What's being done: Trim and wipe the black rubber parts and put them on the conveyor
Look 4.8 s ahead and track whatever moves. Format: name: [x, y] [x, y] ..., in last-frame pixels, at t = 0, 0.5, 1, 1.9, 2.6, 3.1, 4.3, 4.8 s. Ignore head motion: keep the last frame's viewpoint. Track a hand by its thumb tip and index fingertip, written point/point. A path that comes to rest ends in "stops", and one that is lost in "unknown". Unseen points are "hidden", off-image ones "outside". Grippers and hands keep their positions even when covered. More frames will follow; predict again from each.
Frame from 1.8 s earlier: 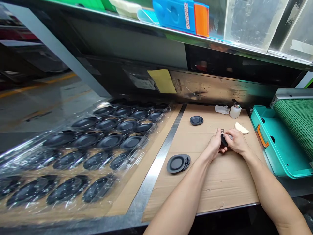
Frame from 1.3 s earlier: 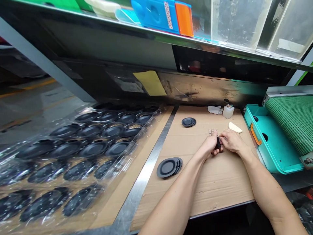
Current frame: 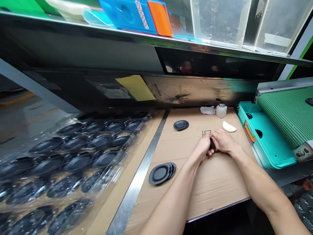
black round rubber part: [212, 144] [211, 144] [209, 142] [204, 137] [204, 132] [205, 132] [208, 141] [203, 146]
cloth-wrapped trimming knife: hidden hidden [219, 134] [224, 143] stops
cream half-round sponge: [229, 127] [229, 127] [229, 127] [224, 124] [204, 132] [226, 125] stops
left hand: [208, 133]/[215, 142] [208, 133]/[215, 141] [206, 134]/[216, 139] [198, 129]/[211, 132] [199, 128]/[202, 125] [213, 134]/[201, 121] [214, 142]/[209, 136] [204, 152]/[205, 140]
right hand: [213, 138]/[213, 140] [212, 138]/[212, 140] [215, 132]/[212, 133] [224, 124]/[223, 130] [205, 139]/[204, 134] [226, 128]/[226, 125] stops

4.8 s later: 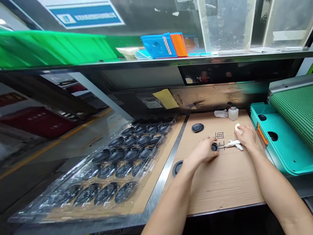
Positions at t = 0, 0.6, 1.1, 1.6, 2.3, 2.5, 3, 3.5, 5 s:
black round rubber part: [215, 147] [200, 127] hidden hidden hidden hidden hidden hidden hidden
stack of black rubber parts: [198, 128] [200, 128] [213, 137] outside outside [227, 227] [221, 216] [220, 218] [223, 218]
left hand: [216, 152]/[217, 141] [197, 133]/[203, 123] [216, 147]/[219, 136] outside outside/[237, 223] [228, 217]/[228, 211] [218, 201]/[222, 207] [222, 205]/[222, 203] [219, 204]/[221, 207]
right hand: [236, 131]/[237, 128] [236, 132]/[237, 129] [240, 129]/[242, 126] outside outside outside outside outside outside

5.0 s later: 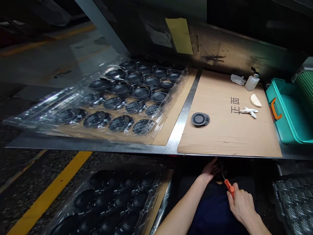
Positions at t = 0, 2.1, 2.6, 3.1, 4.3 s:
stack of black rubber parts: [218, 166] [160, 181] [64, 86] [87, 77] [105, 84]
left hand: [217, 157]/[218, 160] [166, 194]/[169, 165] [91, 94]/[71, 81] [110, 84]/[94, 72] [125, 99]/[111, 83]

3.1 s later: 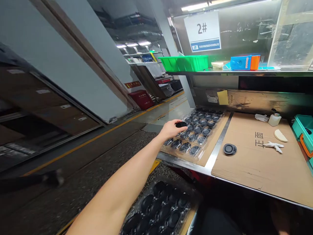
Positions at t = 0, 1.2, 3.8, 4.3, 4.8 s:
black round rubber part: hidden hidden outside [255, 136] [258, 134]
cream half-round sponge: [281, 136] [281, 136] [281, 136] [278, 132] [255, 135]
left hand: [188, 127]/[183, 122] [190, 134]/[186, 126] outside [251, 129]/[258, 130] [254, 130]/[260, 130]
right hand: [272, 197]/[275, 194] [266, 200]/[269, 196] [265, 140]/[264, 138] [272, 134]/[272, 137] [257, 138]/[255, 134]

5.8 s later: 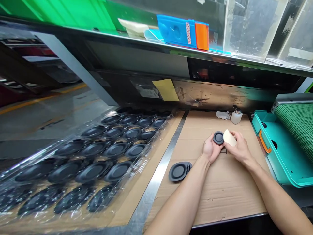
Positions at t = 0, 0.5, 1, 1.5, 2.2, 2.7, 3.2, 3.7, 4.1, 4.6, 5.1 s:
black round rubber part: [219, 138] [223, 139] [220, 142] [223, 143] [221, 143] [223, 140] [220, 140] [217, 137] [223, 142] [222, 143] [221, 143]
cloth-wrapped trimming knife: [246, 148] [246, 148] [246, 148] [246, 148] [246, 148] [246, 148] [246, 148] [229, 145] [225, 141] [225, 141] [235, 141]
cream half-round sponge: [229, 138] [225, 143] [222, 142] [228, 134] [224, 138] [228, 133] [238, 134] [243, 138] stops
left hand: [214, 133]/[221, 132] [219, 134]/[227, 134] [219, 136]/[225, 136] [219, 136]/[226, 135] [219, 136]/[226, 135] [218, 136]/[226, 135] [215, 134]/[224, 135] [213, 134]/[219, 132] [220, 136]/[226, 134] [220, 136]/[227, 136] [215, 133]/[227, 139]
right hand: [227, 142]/[229, 132] [224, 140]/[224, 140] [224, 140]/[225, 138] [227, 135]/[228, 135] [225, 136]/[227, 137] [225, 136]/[229, 138] [239, 131]/[240, 133] [231, 146]/[231, 147] [226, 140]/[223, 139] [225, 141]/[222, 142] [231, 137]/[228, 136]

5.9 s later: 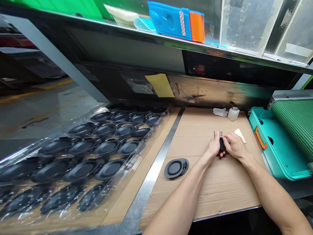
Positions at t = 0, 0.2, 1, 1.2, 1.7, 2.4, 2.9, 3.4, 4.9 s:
black round rubber part: [222, 145] [223, 147] [224, 147] [224, 148] [225, 148] [225, 148] [214, 140] [217, 138] [216, 136]
left hand: [219, 130]/[226, 144] [221, 132]/[227, 148] [223, 132]/[228, 149] [224, 132]/[228, 149] [224, 133]/[229, 150] [225, 133]/[229, 150] [211, 134]/[223, 136] [213, 129]/[223, 129] [213, 130]/[218, 128]
right hand: [224, 138]/[222, 139] [227, 141]/[226, 145] [226, 141]/[225, 144] [226, 141]/[225, 143] [227, 142]/[225, 145] [227, 142]/[226, 145] [230, 134]/[228, 135] [230, 134]/[228, 135] [229, 139]/[227, 137]

